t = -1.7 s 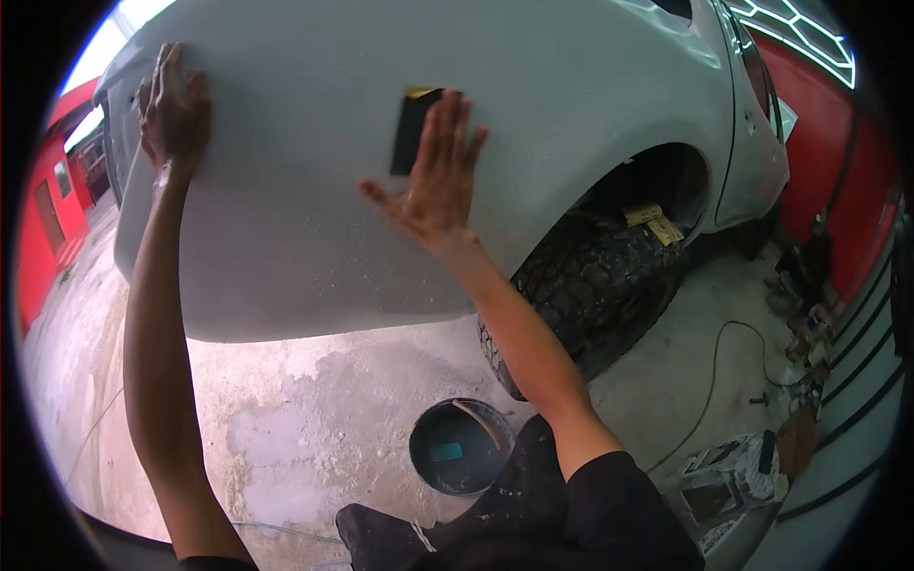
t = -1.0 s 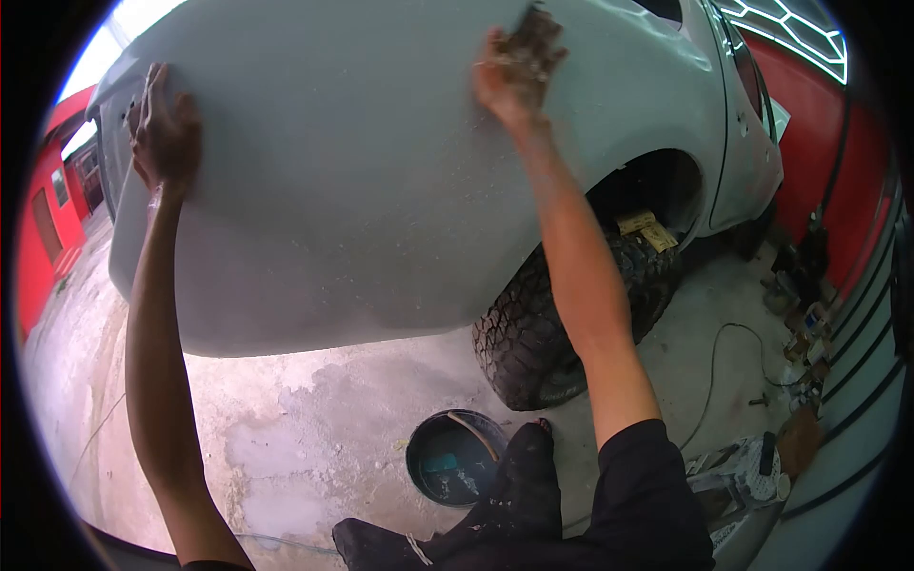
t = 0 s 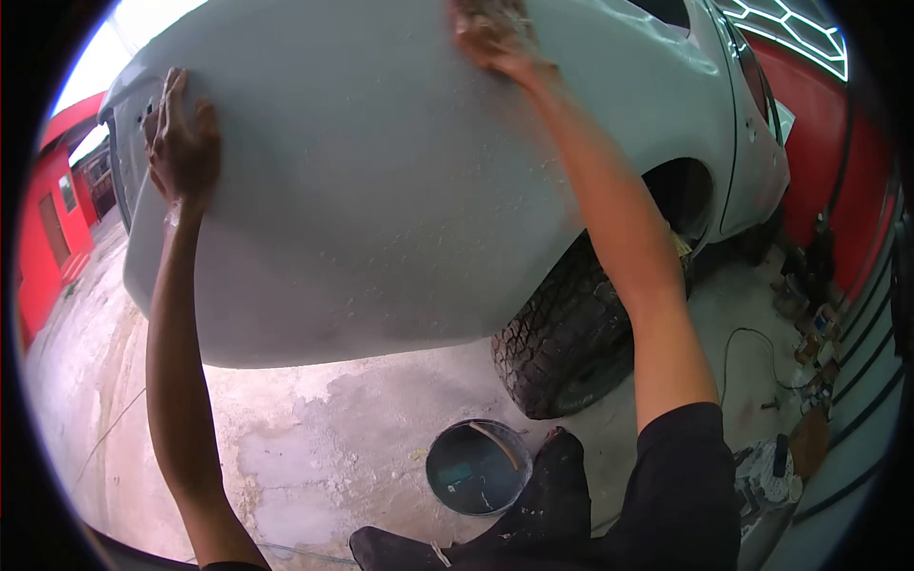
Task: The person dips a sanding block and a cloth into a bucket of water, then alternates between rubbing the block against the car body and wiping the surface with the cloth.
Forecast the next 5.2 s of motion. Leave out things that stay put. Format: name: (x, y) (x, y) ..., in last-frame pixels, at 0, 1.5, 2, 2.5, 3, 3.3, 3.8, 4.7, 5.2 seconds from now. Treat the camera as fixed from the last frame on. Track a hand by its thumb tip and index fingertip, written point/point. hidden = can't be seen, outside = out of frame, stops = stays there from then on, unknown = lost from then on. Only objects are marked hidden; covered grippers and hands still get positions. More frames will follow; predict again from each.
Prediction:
yellow sanding block wrapped in black sandpaper: hidden (551, 42) (590, 68) (468, 144) (551, 137) (461, 213) (531, 217) (478, 318) (424, 343)
left hand: (199, 99)/(183, 69) (199, 105)/(176, 78) (196, 106)/(172, 78) (195, 108)/(171, 85) (204, 97)/(186, 68) (204, 96)/(188, 66) (197, 100)/(186, 71) (197, 113)/(175, 91) (193, 116)/(175, 96)
right hand: (489, 2)/outside (512, 58)/(538, 19) (543, 72)/(578, 46) (456, 148)/(519, 97) (503, 164)/(552, 117) (451, 222)/(515, 163) (483, 250)/(537, 207) (473, 311)/(459, 312) (410, 334)/(418, 330)

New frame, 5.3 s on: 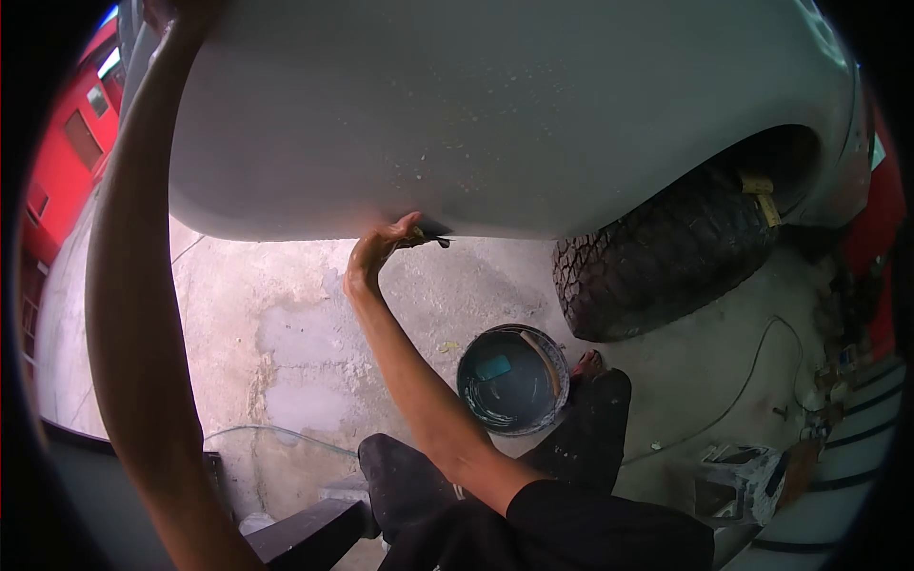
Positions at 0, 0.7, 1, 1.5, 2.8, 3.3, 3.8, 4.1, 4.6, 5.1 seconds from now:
yellow sanding block wrapped in black sandpaper: (427, 233) (581, 195) (568, 163) (598, 106) outside (725, 0) (665, 29) (693, 66) (787, 74) (728, 56)
right hand: (403, 215)/(426, 209) (467, 191)/(554, 176) (486, 183)/(606, 166) (516, 118)/(625, 93) (627, 5)/outside outside (631, 40)/(732, 15) (676, 103)/(708, 36) (768, 41)/(795, 47) (710, 44)/(761, 53)

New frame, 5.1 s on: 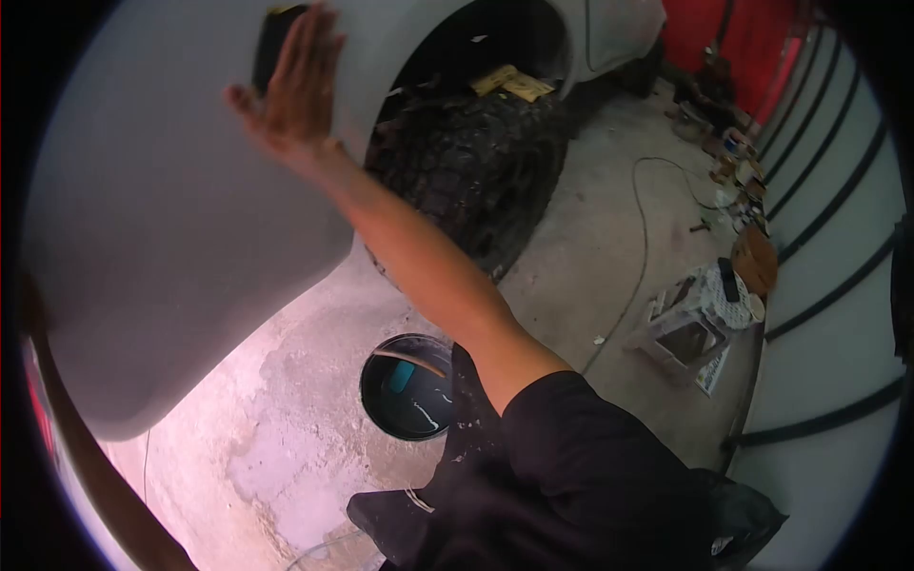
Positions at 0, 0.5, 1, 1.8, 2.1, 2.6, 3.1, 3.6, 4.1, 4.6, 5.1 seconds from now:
yellow sanding block wrapped in black sandpaper: (281, 50) (341, 12) outside (291, 54) (357, 15) (284, 147) (273, 162) (330, 45) (385, 19) (329, 170) (349, 114)
right hand: (242, 74)/(329, 2) (300, 44)/outside (307, 14)/outside (279, 53)/outside (308, 40)/outside (268, 173)/(307, 88) (254, 191)/(295, 116) (291, 93)/(357, 39) (344, 55)/(412, 26) (300, 171)/(367, 118) (306, 150)/(376, 91)

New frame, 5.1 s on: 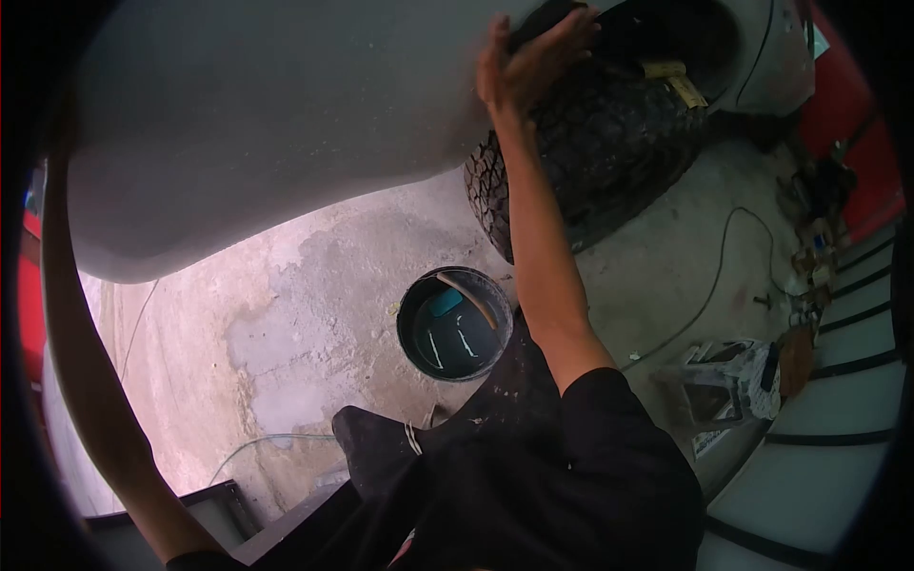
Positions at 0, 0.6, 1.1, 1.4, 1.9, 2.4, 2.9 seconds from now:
yellow sanding block wrapped in black sandpaper: (543, 24) (487, 86) (555, 13) (529, 40) (549, 24) (466, 107) (324, 118)
right hand: (481, 37)/(577, 18) (451, 77)/(544, 51) (501, 23)/(585, 7) (476, 55)/(559, 27) (509, 16)/(587, 7) (422, 119)/(503, 80) (318, 142)/(348, 66)

